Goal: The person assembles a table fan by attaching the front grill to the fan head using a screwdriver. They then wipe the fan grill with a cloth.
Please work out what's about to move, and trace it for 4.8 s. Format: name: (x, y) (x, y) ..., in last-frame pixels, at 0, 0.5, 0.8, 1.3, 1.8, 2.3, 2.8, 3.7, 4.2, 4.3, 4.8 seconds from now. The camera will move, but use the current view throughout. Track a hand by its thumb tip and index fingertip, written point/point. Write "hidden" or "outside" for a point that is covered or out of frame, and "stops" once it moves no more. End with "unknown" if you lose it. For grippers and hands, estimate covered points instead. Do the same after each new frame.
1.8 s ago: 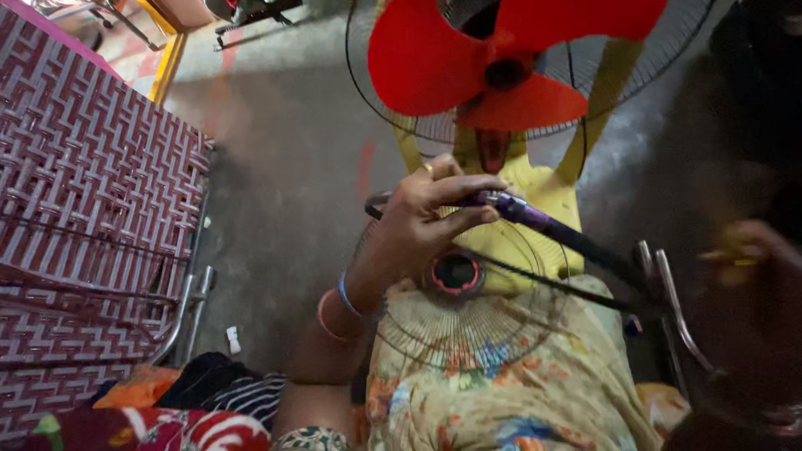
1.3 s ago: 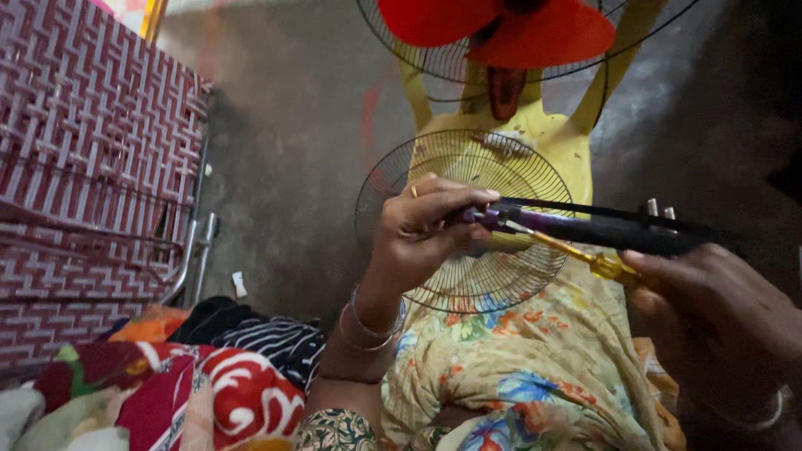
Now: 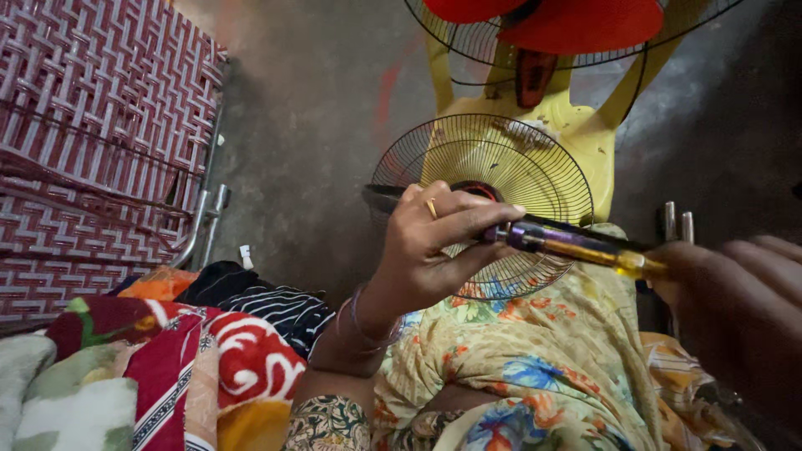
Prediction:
left hand: (513, 257)/(516, 213) (519, 266)/(518, 225) (522, 263)/(519, 226) (528, 262)/(523, 227) (526, 265)/(523, 231) (524, 266)/(519, 230) (520, 262)/(518, 227) (526, 266)/(521, 230) (521, 265)/(519, 229) (523, 264)/(520, 230) (518, 257)/(521, 222)
right hand: (649, 282)/(652, 254) (644, 280)/(661, 248) (645, 278)/(646, 281) (635, 272)/(660, 267) (628, 303)/(626, 267) (623, 281)/(639, 258) (623, 282)/(635, 263) (636, 278)/(640, 282) (622, 285)/(639, 263) (625, 275)/(637, 276) (636, 270)/(648, 250)

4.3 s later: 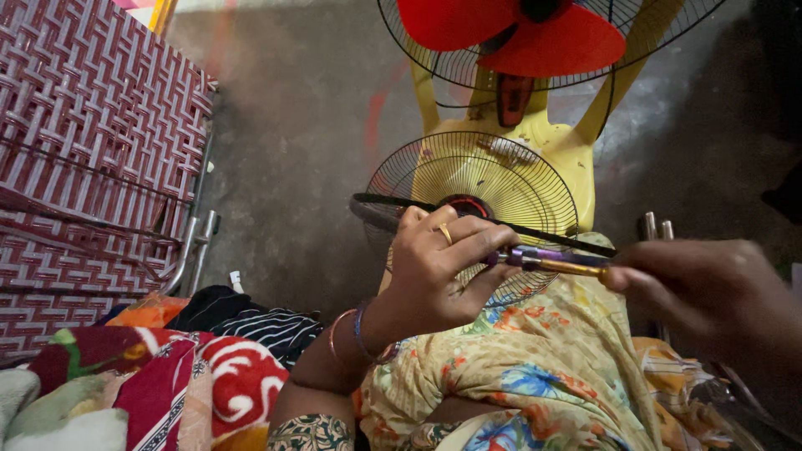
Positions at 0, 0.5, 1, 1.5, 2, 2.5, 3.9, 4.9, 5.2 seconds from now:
yellow-handled screwdriver: (589, 269) (593, 257) (591, 258) (590, 257) (590, 252) (592, 255) (579, 275) (601, 270) (584, 259)
left hand: (514, 272)/(509, 239) (509, 265)/(509, 232) (506, 265)/(506, 229) (507, 262)/(506, 229) (508, 261)/(507, 227) (509, 258)/(509, 224) (507, 277)/(508, 241) (499, 271)/(506, 233) (499, 264)/(504, 225)
right hand: (611, 279)/(623, 280) (621, 274)/(631, 254) (620, 287)/(620, 254) (614, 284)/(617, 253) (615, 280)/(619, 248) (609, 272)/(619, 257) (602, 281)/(608, 284) (609, 297)/(615, 264) (604, 284)/(612, 258)

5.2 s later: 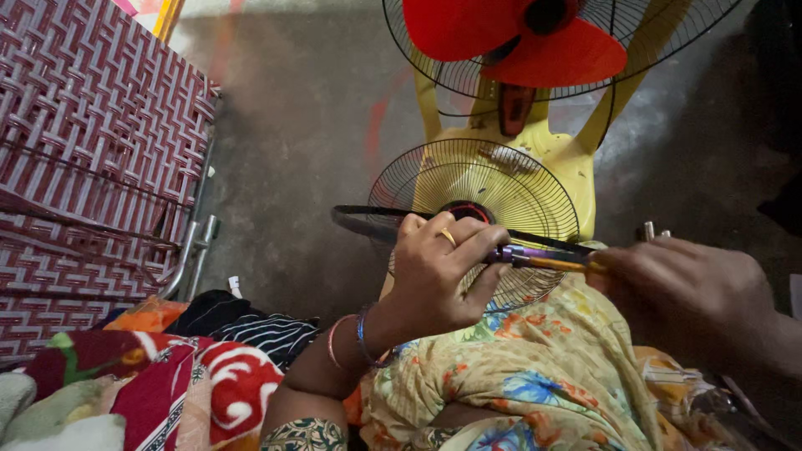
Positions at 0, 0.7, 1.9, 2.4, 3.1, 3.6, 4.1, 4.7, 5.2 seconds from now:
black plastic fan rim ring: (516, 251) (516, 247) (509, 225) (519, 228) (518, 222) (527, 230) (531, 242) (523, 245) (497, 228)
yellow-handled screwdriver: (583, 266) (581, 258) (575, 241) (608, 226) (587, 228) (572, 255) (599, 266) (566, 271) (577, 261)
left hand: (500, 270)/(505, 230) (506, 266)/(503, 228) (514, 247)/(496, 217) (505, 246)/(490, 207) (486, 237)/(502, 192) (496, 250)/(502, 213) (486, 265)/(486, 230) (482, 271)/(477, 241) (482, 259)/(463, 228)
right hand: (602, 291)/(611, 265) (600, 284)/(607, 248) (595, 262)/(606, 235) (608, 255)/(622, 224) (607, 223)/(601, 191) (588, 261)/(583, 219) (616, 297)/(617, 254) (602, 328)/(574, 270) (585, 290)/(598, 245)

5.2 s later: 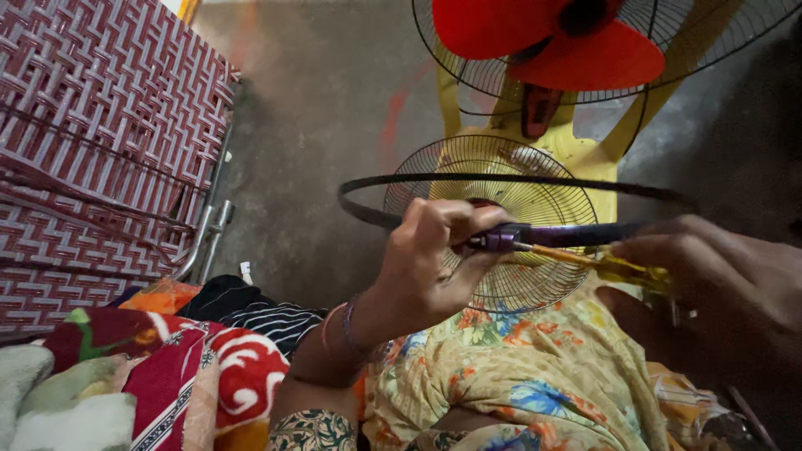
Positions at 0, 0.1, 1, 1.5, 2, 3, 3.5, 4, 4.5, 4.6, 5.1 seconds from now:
black plastic fan rim ring: (520, 225) (520, 226) (469, 207) (506, 229) (513, 228) (510, 239) (504, 243) (510, 249) (516, 250) stops
yellow-handled screwdriver: (599, 264) (601, 263) (596, 204) (575, 231) (555, 223) (557, 246) (554, 247) (573, 249) (609, 264) (600, 292) (591, 296)
left hand: (501, 256)/(485, 223) (502, 255)/(474, 226) (520, 251)/(501, 220) (544, 248)/(523, 212) (512, 240)/(510, 221) (517, 268)/(521, 242) (515, 272)/(520, 250) (525, 289)/(529, 257) (519, 287)/(523, 255) stops
right hand: (604, 295)/(623, 250) (613, 288)/(633, 249) (587, 253)/(608, 194) (561, 252)/(577, 218) (552, 248)/(552, 215) (548, 271)/(551, 238) (542, 271)/(554, 247) (541, 281)/(558, 251) (629, 288)/(628, 270) (629, 320)/(633, 291) (618, 325)/(619, 295)

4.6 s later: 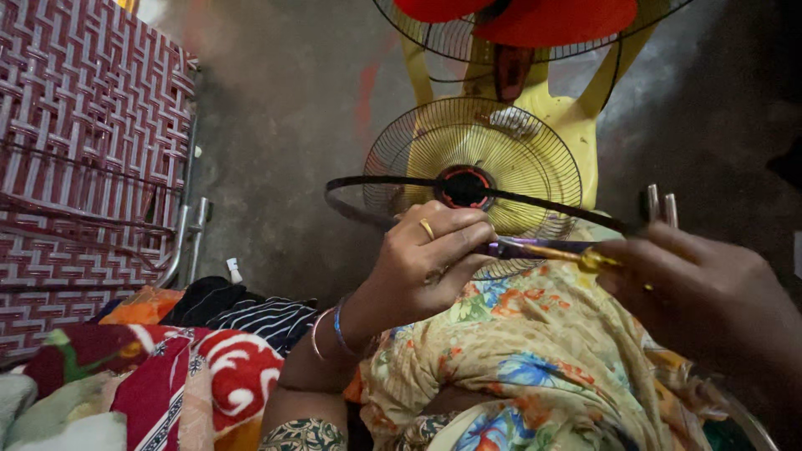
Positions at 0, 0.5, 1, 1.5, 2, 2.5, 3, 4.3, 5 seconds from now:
black plastic fan rim ring: (486, 225) (488, 226) (489, 228) (491, 227) (489, 226) (490, 225) (484, 230) (482, 215) (482, 208)
yellow-handled screwdriver: (576, 257) (568, 262) (571, 261) (572, 265) (574, 263) (576, 263) (582, 270) (567, 252) (563, 237)
left hand: (490, 263)/(490, 230) (486, 264)/(485, 230) (486, 265)/(483, 229) (483, 267)/(482, 232) (483, 264)/(480, 228) (488, 266)/(487, 233) (488, 275)/(486, 242) (489, 258)/(488, 225) (485, 244)/(484, 212)
right hand: (607, 282)/(610, 253) (596, 288)/(596, 258) (594, 295)/(604, 254) (600, 304)/(601, 259) (606, 304)/(605, 258) (595, 284)/(609, 268) (611, 293)/(612, 256) (594, 242)/(594, 251) (588, 253)/(601, 244)

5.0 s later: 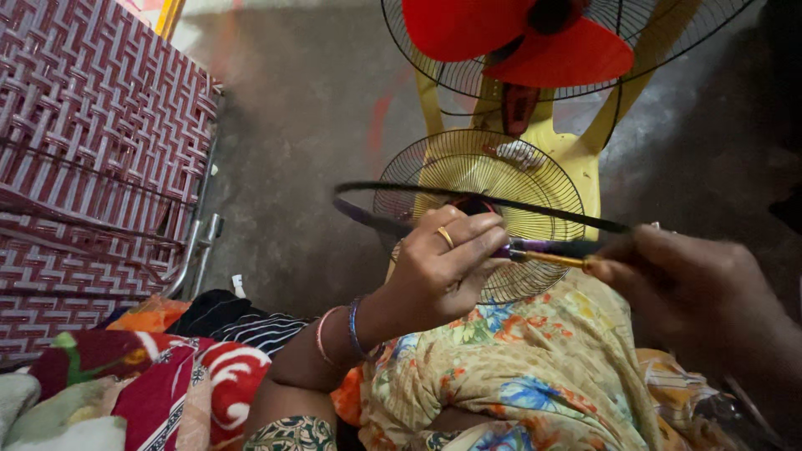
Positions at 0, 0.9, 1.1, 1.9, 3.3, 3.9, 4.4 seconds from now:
black plastic fan rim ring: (501, 228) (514, 223) (502, 214) (509, 169) outside outside (569, 9)
yellow-handled screwdriver: (576, 263) (579, 253) (577, 257) (646, 181) outside outside (799, 2)
left hand: (502, 263)/(504, 232) (507, 251)/(508, 220) (507, 253)/(508, 220) (506, 174)/(504, 127) outside outside (402, 54)/(396, 48)
right hand: (601, 280)/(614, 273) (601, 277)/(610, 252) (595, 252)/(596, 274) (619, 190)/(631, 141) outside outside (759, 25)/(765, 17)

